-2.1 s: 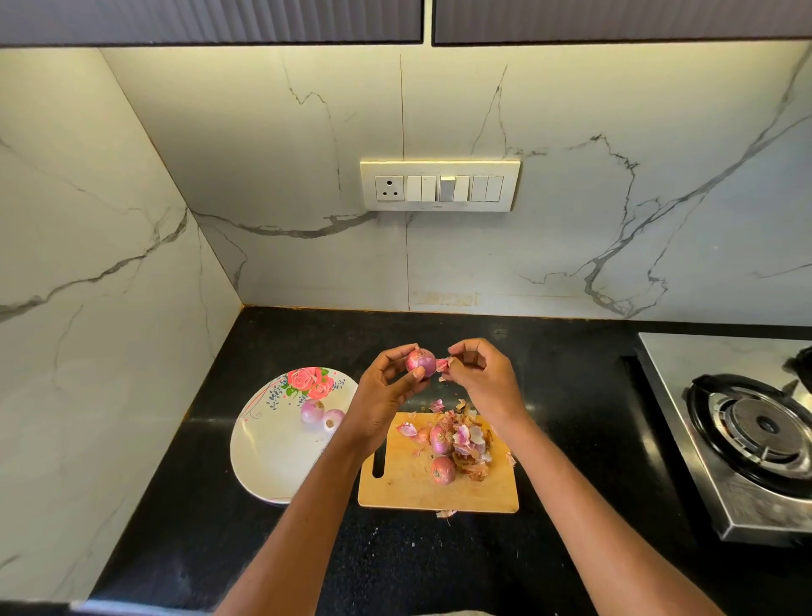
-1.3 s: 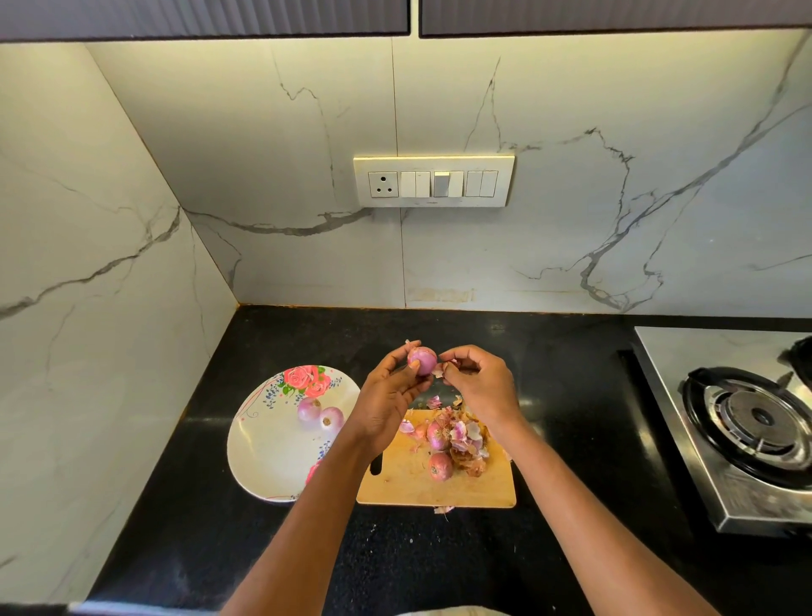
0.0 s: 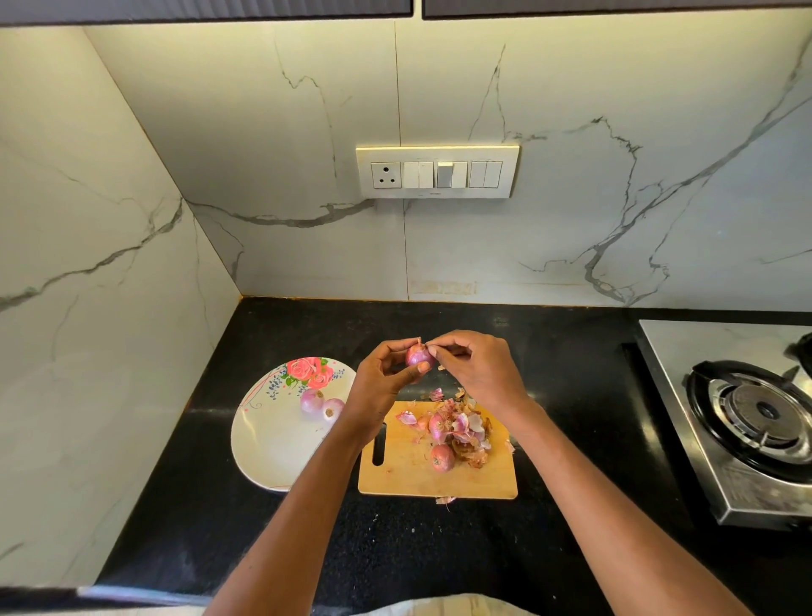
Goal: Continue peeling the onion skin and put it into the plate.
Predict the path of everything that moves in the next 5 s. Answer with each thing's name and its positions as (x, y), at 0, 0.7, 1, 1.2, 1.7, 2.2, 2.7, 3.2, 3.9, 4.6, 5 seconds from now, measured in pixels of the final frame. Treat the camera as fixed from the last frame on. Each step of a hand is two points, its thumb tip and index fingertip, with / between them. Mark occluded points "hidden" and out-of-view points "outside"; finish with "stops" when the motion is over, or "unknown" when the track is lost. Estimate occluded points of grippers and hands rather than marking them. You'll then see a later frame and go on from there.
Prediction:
right hand: (435, 352)/(430, 343) (432, 363)/(430, 354) (435, 367)/(435, 360) (440, 359)/(436, 353) (432, 355)/(431, 353) (451, 351)/(448, 351) (440, 352)/(439, 350) (452, 380)/(447, 387) (440, 356)/(433, 348) (429, 357)/(430, 345) (438, 359)/(435, 352)

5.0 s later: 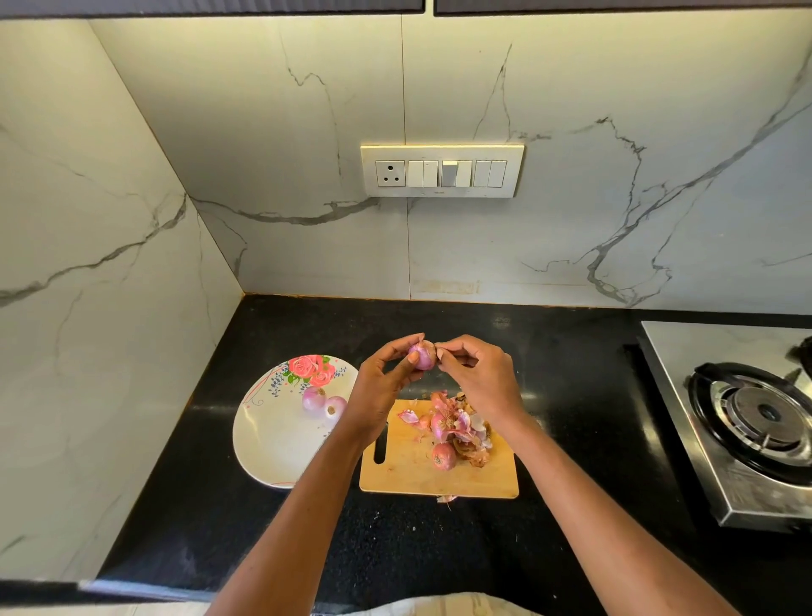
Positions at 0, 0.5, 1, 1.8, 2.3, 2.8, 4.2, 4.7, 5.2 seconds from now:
right hand: (439, 355)/(436, 348) (437, 351)/(434, 340) (433, 350)/(445, 331) (437, 360)/(434, 349) (434, 358)/(436, 343) (434, 363)/(447, 340) (430, 356)/(429, 350) (438, 355)/(437, 352) (438, 359)/(437, 351)

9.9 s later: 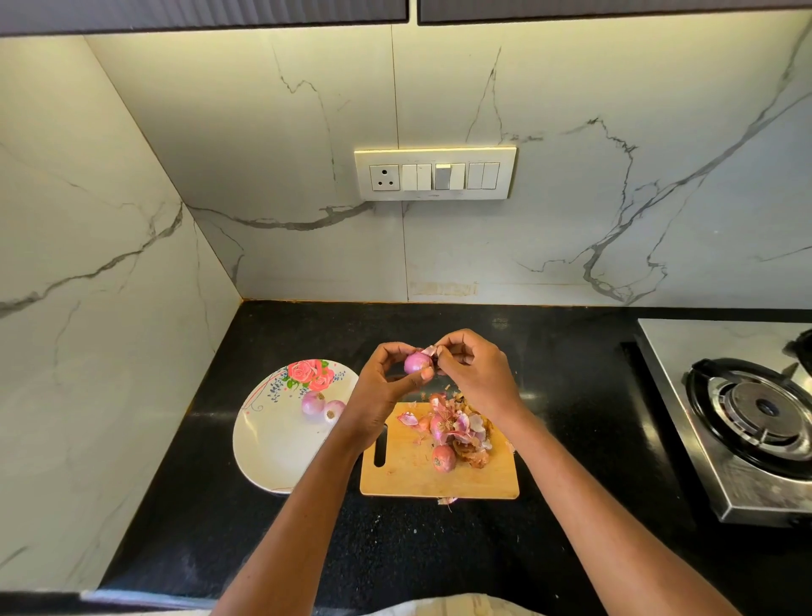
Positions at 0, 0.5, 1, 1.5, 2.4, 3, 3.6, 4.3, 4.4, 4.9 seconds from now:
left hand: (429, 371)/(416, 350) (430, 377)/(428, 351) (423, 370)/(427, 346) (429, 372)/(423, 350) (404, 368)/(403, 346) (416, 361)/(413, 344) stops
right hand: (438, 351)/(437, 347) (445, 348)/(441, 348) (460, 355)/(456, 352) (435, 350)/(428, 352) (431, 393)/(434, 403) (419, 354)/(418, 344) (427, 356)/(423, 349) (427, 355)/(425, 349) (430, 355)/(427, 349) (422, 355)/(430, 339)

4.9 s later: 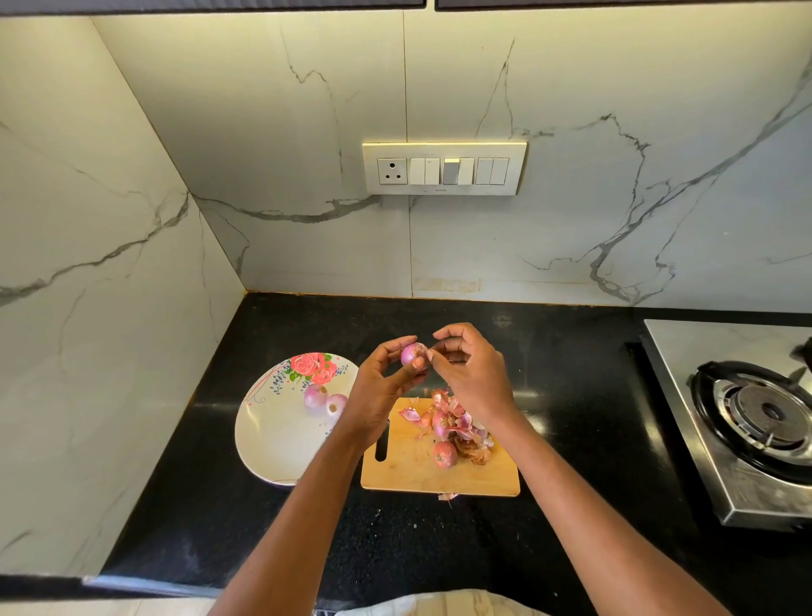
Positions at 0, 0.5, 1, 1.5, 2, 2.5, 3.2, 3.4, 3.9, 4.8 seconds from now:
right hand: (428, 353)/(436, 336) (427, 355)/(426, 344) (430, 358)/(428, 350) (430, 356)/(432, 347) (431, 356)/(448, 334) (456, 372)/(453, 366) (435, 356)/(435, 347) (442, 354)/(439, 347) (435, 353)/(440, 341) (435, 358)/(434, 353)

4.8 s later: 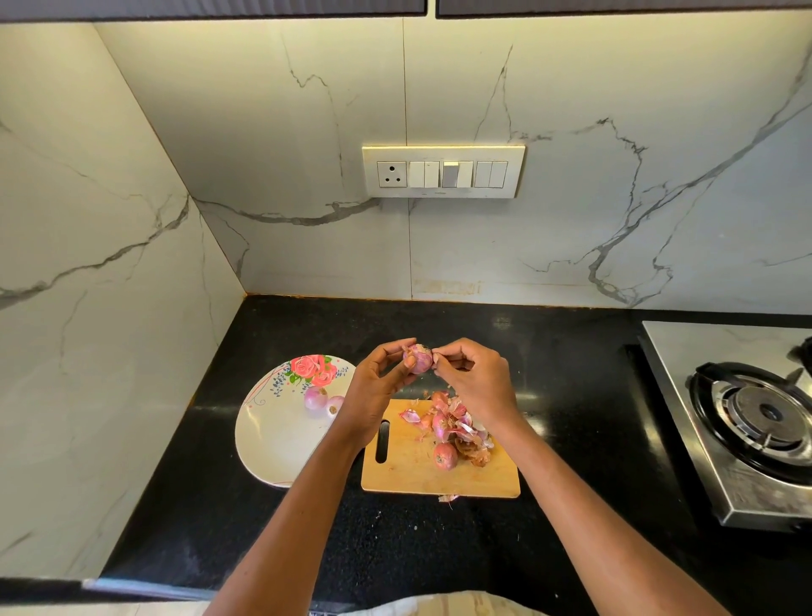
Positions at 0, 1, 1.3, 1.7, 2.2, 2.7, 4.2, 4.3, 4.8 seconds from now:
right hand: (434, 358)/(433, 353) (428, 354)/(430, 344) (432, 359)/(430, 351) (436, 359)/(434, 350) (431, 360)/(445, 349) (452, 354)/(450, 347) (438, 361)/(438, 356) (433, 362)/(432, 355) (438, 358)/(436, 351)

